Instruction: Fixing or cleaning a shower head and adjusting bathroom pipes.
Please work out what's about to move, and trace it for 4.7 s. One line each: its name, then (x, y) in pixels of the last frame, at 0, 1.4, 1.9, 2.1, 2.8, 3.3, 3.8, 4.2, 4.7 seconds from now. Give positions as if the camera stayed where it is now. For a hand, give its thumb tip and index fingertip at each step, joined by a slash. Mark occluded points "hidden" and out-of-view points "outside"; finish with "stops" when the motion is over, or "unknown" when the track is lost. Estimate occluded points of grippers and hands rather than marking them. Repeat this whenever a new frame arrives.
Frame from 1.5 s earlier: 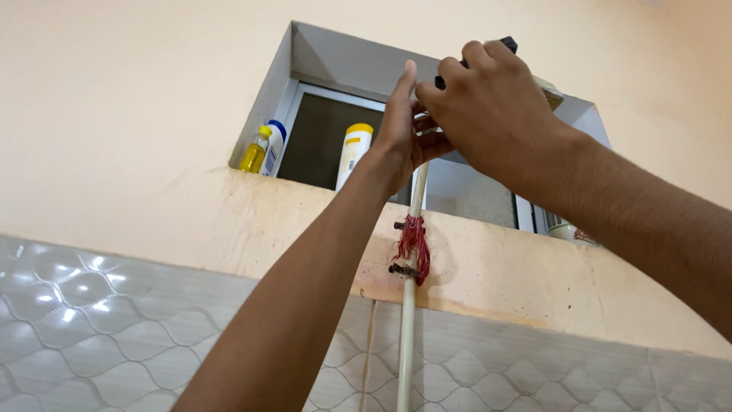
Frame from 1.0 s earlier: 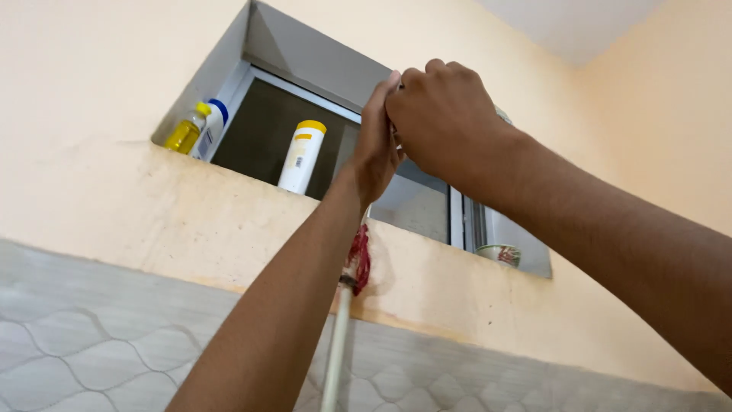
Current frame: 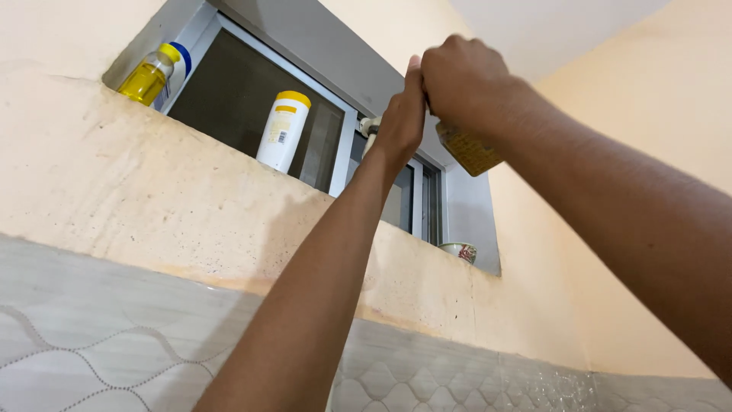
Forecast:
dark grey cleaning cloth: hidden (394, 135) (379, 155) (382, 157) (389, 153) (385, 189) (372, 202) (368, 226) (363, 277)
left hand: (411, 55)/(439, 105) (397, 182)/(391, 149) (390, 198)/(386, 193) (393, 191)/(384, 193) (368, 174)/(369, 176) (366, 217)/(371, 192) (364, 223)/(366, 208) (357, 248)/(357, 222) (348, 294)/(354, 255)
right hand: (435, 101)/(443, 92) (404, 140)/(403, 130) (386, 162)/(369, 147) (387, 166)/(376, 149) (374, 180)/(371, 154) (371, 205)/(368, 174) (370, 214)/(370, 202) (364, 237)/(364, 227) (356, 286)/(354, 280)

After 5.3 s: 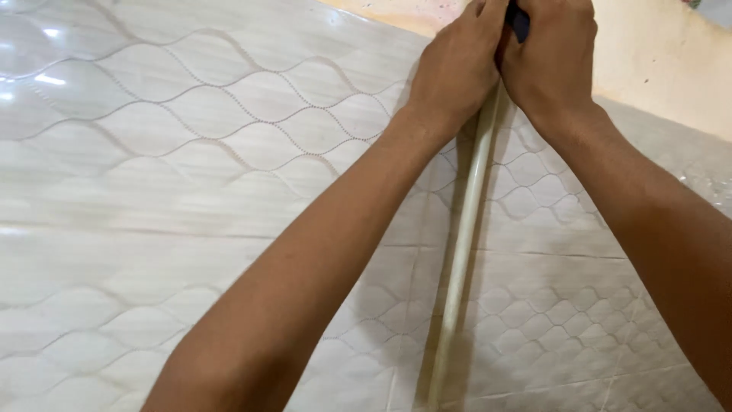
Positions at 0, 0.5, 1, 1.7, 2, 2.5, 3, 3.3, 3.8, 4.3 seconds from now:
dark grey cleaning cloth: (517, 22) (490, 44) (471, 92) (472, 109) (458, 154) (456, 163) (459, 150) (446, 183) (426, 233) (424, 253)
left hand: (491, 38)/outside (465, 59)/(474, 19) (463, 97)/(467, 93) (449, 126)/(455, 93) (430, 173)/(440, 144) (426, 176)/(438, 158) (437, 172)/(440, 137) (430, 196)/(425, 176) (414, 256)/(409, 224) (415, 276)/(412, 244)
right hand: (508, 18)/(506, 21) (493, 43)/(487, 29) unknown

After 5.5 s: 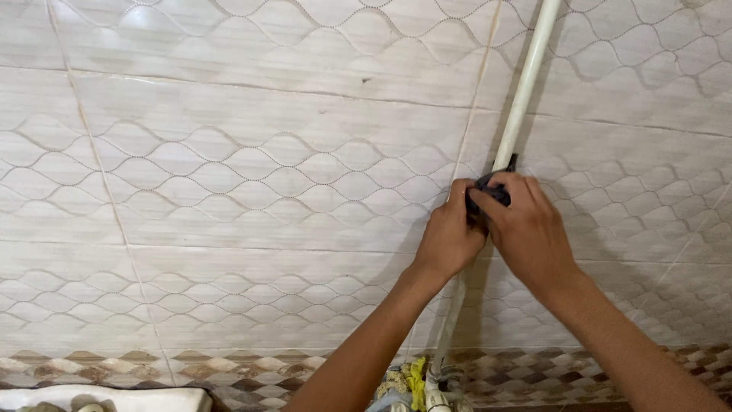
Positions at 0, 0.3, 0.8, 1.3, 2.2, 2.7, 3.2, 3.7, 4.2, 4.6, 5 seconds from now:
dark grey cleaning cloth: (486, 198) (467, 260) (476, 237) (488, 221) (485, 253) (484, 305) (471, 335) (455, 375) (445, 386) (446, 392) (446, 392)
left hand: (477, 222)/(473, 187) (458, 282)/(456, 251) (474, 261)/(468, 224) (483, 252)/(477, 214) (476, 268)/(468, 250) (476, 314)/(462, 305) (453, 342)/(449, 328) (435, 392)/(435, 373) (441, 397)/(434, 383) (429, 401)/(423, 387) (432, 404)/(424, 392)
right hand: (488, 215)/(473, 196) (474, 281)/(457, 257) (481, 257)/(467, 233) (492, 241)/(480, 223) (493, 272)/(484, 258) (486, 325)/(476, 309) (461, 348)/(466, 337) (444, 390)/(453, 373) (445, 396)/(447, 382) (445, 405)/(443, 389) outside/(448, 397)

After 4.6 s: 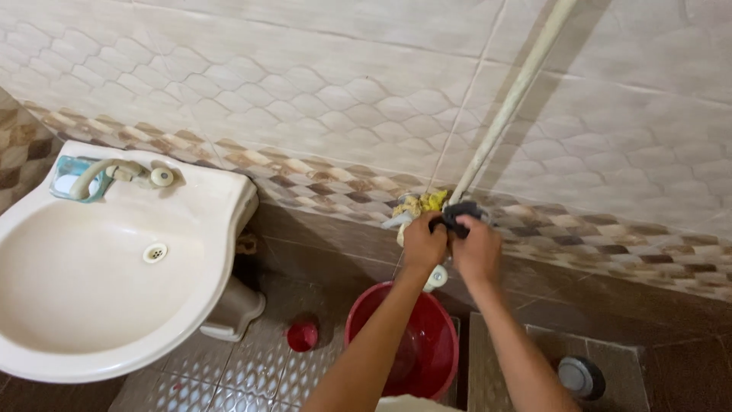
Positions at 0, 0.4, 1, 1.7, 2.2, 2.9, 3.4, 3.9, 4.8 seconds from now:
dark grey cleaning cloth: (459, 217) (459, 217) (460, 222) (447, 215) (438, 219) (451, 228) (447, 230) (419, 224) (419, 226)
left hand: (439, 223)/(439, 211) (441, 224)/(438, 215) (443, 223)/(441, 212) (429, 224)/(429, 212) (425, 231)/(419, 223) (416, 244)/(415, 225) (418, 246)/(417, 229) (412, 246)/(401, 228) (413, 244)/(404, 223)
right hand: (452, 226)/(456, 213) (451, 233)/(458, 221) (453, 231)/(462, 220) (438, 223)/(451, 215) (438, 232)/(440, 224) (437, 244)/(445, 232) (437, 250)/(442, 237) (418, 234)/(418, 220) (422, 240)/(411, 230)

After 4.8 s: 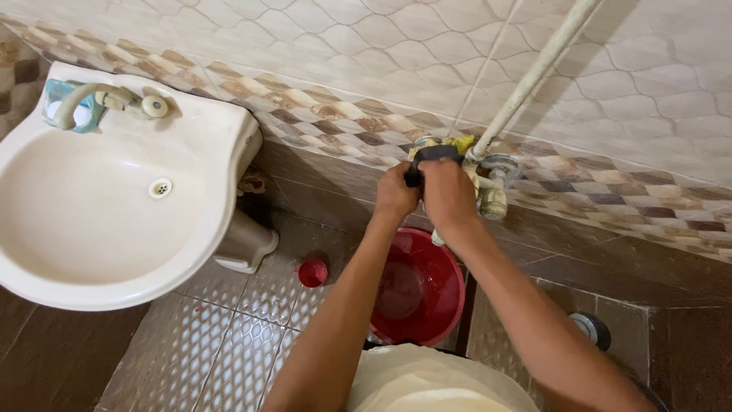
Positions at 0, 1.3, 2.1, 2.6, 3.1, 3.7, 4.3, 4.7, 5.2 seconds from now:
dark grey cleaning cloth: (429, 161) (415, 146) (407, 163) (413, 170) (433, 208) (439, 207) (444, 193) (441, 187) (447, 195)
left hand: (421, 181)/(413, 160) (401, 157)/(407, 163) (397, 150)/(407, 162) (399, 153)/(413, 166) (414, 180)/(412, 182) (434, 191)/(433, 201) (429, 185)/(430, 185) (436, 184)/(431, 180) (447, 186)/(433, 175)
right hand: (432, 173)/(422, 163) (412, 164)/(409, 156) (408, 179)/(410, 178) (425, 193)/(418, 194) (433, 218)/(428, 202) (435, 205)/(431, 197) (436, 200)/(431, 185) (440, 199)/(436, 181) (451, 188)/(449, 180)

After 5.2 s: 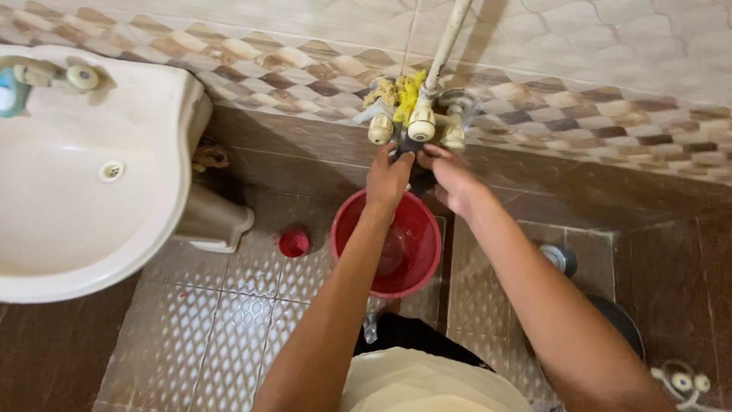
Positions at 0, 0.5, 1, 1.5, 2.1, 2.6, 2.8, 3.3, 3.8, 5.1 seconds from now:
dark grey cleaning cloth: (415, 162) (429, 157) (421, 152) (417, 154) (407, 159) (411, 166) (434, 158) (475, 126) (481, 116) (489, 73)
left hand: (412, 153)/(399, 143) (414, 135)/(411, 137) (405, 132)/(401, 131) (405, 133)/(401, 132) (394, 142)/(386, 151) (392, 136)/(392, 141) (399, 131)/(397, 132) (439, 110)/(425, 90) (448, 97)/(436, 89) (495, 76)/(457, 53)
right hand: (418, 155)/(417, 147) (428, 144)/(421, 149) (411, 157)/(412, 152) (406, 159)/(407, 149) (409, 179)/(398, 156) (402, 173)/(403, 157) (431, 150)/(433, 147) (485, 117)/(494, 109) (475, 116)/(485, 98) (482, 70)/(480, 70)

